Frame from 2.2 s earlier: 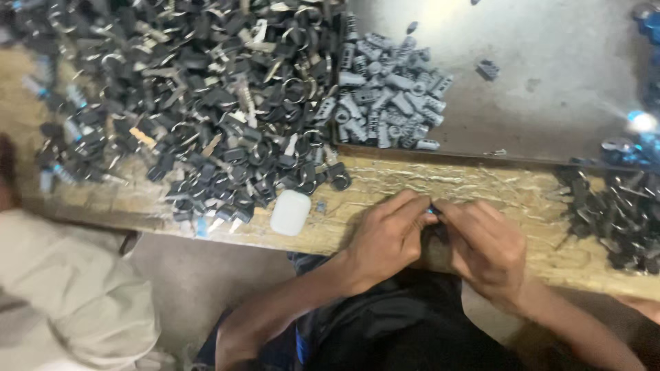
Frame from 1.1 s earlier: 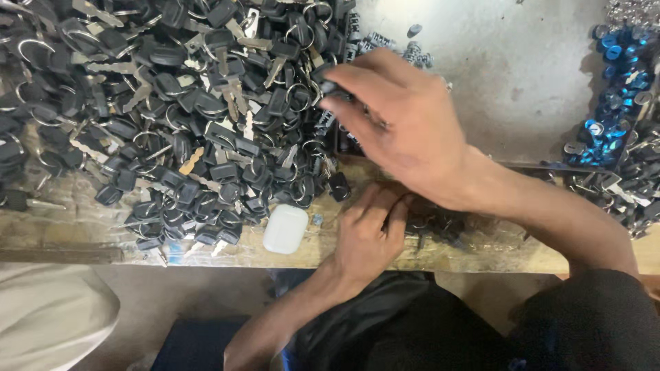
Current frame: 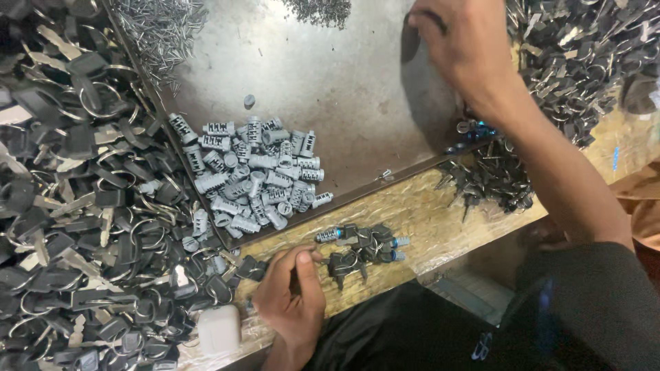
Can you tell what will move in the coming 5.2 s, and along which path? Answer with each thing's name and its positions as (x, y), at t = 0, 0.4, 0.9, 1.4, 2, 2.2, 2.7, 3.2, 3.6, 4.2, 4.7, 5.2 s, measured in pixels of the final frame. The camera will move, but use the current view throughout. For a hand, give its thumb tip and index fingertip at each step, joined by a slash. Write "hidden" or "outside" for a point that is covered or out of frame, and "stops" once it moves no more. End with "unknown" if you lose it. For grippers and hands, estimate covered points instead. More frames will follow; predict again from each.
left hand: (302, 251)/(307, 243) (338, 248)/(347, 241) (380, 278)/(384, 276) (315, 254)/(324, 246) (343, 259)/(351, 257) (370, 270)/(374, 270) (367, 271)/(364, 270) (296, 256)/(294, 250) (307, 252)/(303, 246) (358, 258)/(366, 255) (352, 264)/(359, 256) (348, 264)/(351, 258)

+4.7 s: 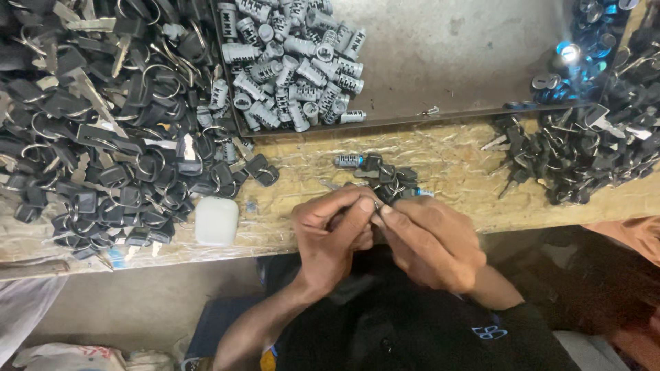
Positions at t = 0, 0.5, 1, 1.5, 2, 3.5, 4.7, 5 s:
grey slotted lock cylinder: hidden hidden hidden (403, 85) (412, 196) (419, 208) (310, 189) (321, 188)
blue metal lock cap: hidden hidden hidden hidden hidden hidden (534, 93) (491, 63)
left hand: (368, 205)/(378, 200) (363, 203)/(369, 199) (337, 185)/(337, 185) (318, 192)/(325, 193) (380, 192)/(387, 203) (413, 202)/(403, 210) (308, 189)/(306, 179) (313, 187)/(312, 177)
right hand: (388, 208)/(395, 204) (384, 209)/(369, 187) (417, 103)/(420, 82) (412, 104)/(421, 71) (429, 201)/(429, 183) (423, 212)/(434, 198) (539, 109)/(552, 92) (507, 91)/(506, 55)

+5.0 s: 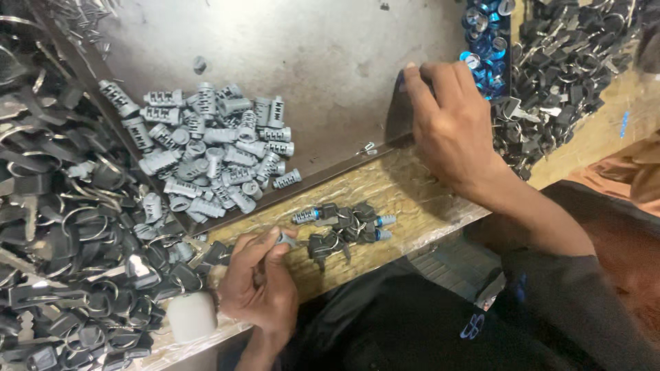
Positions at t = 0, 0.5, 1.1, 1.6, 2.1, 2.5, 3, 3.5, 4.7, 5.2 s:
grey slotted lock cylinder: (286, 240) (281, 235) (365, 284) (342, 280) (309, 247) (318, 250) (316, 205) (309, 202) stops
blue metal lock cap: (406, 78) (410, 99) (368, 271) (343, 273) (313, 242) (323, 248) (324, 205) stops
left hand: (278, 241)/(274, 232) (276, 233)/(270, 223) (367, 273)/(361, 269) (356, 272)/(356, 259) (318, 242)/(314, 228) (308, 255)/(319, 231) (322, 218)/(303, 192) (346, 225)/(356, 220) (293, 220)/(301, 221) (303, 217)/(302, 216)
right hand: (428, 100)/(416, 71) (428, 98)/(429, 78) (376, 274)/(374, 262) (361, 278)/(353, 267) (367, 227)/(362, 218) (360, 245)/(339, 228) (404, 41)/(395, 26) (375, 212)/(370, 204) (258, 2)/outside (306, 17)/(300, 7)

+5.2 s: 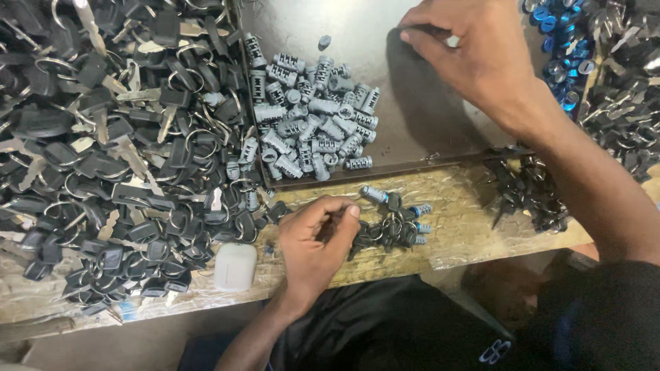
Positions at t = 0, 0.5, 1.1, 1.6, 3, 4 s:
left hand: (356, 209)/(354, 209) (359, 212)/(357, 210) (398, 224)/(404, 224) (414, 232)/(416, 231) (357, 218)/(357, 211) (410, 276)/(420, 274)
right hand: (414, 35)/(412, 25) (412, 44)/(410, 35) (430, 218)/(425, 215) (430, 228)/(424, 223) outside (425, 289)/(442, 287)

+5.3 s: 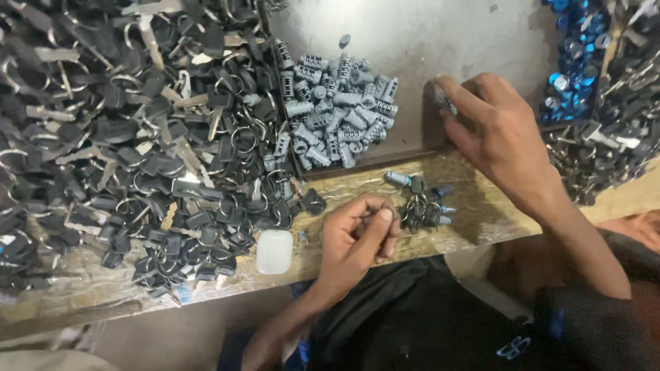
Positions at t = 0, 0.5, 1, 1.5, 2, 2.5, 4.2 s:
grey slotted lock cylinder: (443, 100) (428, 232) (427, 252) (428, 259) (422, 259) (411, 242) (352, 231)
left hand: (387, 214)/(394, 218) (411, 228)/(420, 235) (414, 246)/(415, 246) (412, 255)/(414, 258) (410, 257)/(408, 255) (396, 237)/(397, 242) (345, 230)/(345, 217)
right hand: (455, 125)/(449, 87) (434, 234)/(437, 218) (432, 257)/(431, 238) (437, 259)/(434, 246) (429, 261)/(431, 249) (417, 252)/(420, 232) (533, 20)/(536, 25)

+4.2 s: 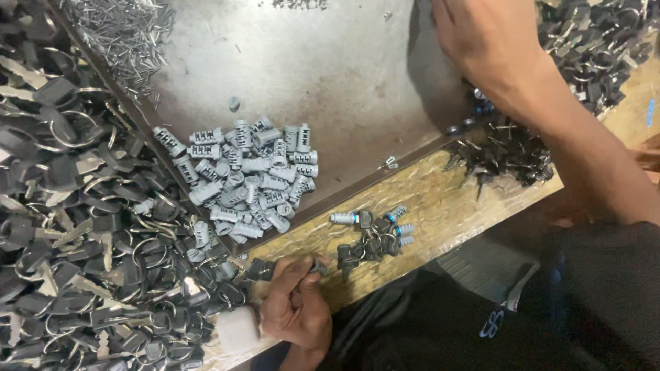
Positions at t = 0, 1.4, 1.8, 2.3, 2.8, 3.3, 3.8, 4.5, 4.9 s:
bunch of black-headed keys: (369, 241) (369, 241) (358, 244) (409, 244) (416, 233) (375, 217) stops
grey slotted lock cylinder: (342, 217) (342, 217) (342, 217) (368, 230) hidden hidden hidden hidden hidden
blue metal lock cap: (355, 217) (355, 217) (355, 217) (376, 230) hidden hidden hidden hidden hidden
grey slotted lock cylinder: (318, 269) (386, 317) (325, 317) (362, 282) (371, 259) (343, 228) (320, 225) stops
blue metal lock cap: hidden hidden (327, 314) (368, 281) (377, 258) (348, 225) (329, 220) stops
left hand: (311, 269)/(306, 258) (383, 302)/(382, 287) (324, 313)/(319, 295) (367, 276)/(368, 263) (352, 256)/(364, 238) (349, 232)/(343, 216) (349, 240)/(333, 223) (319, 242)/(316, 234) (322, 248)/(324, 245)
right hand: (436, 5)/(442, 8) (383, 318)/(387, 297) (364, 277)/(344, 269) (419, 256)/(417, 256) (410, 261)/(394, 245) (388, 141)/(381, 129) (396, 124)/(391, 118) (320, 47)/(307, 36) (292, 22)/(283, 21)

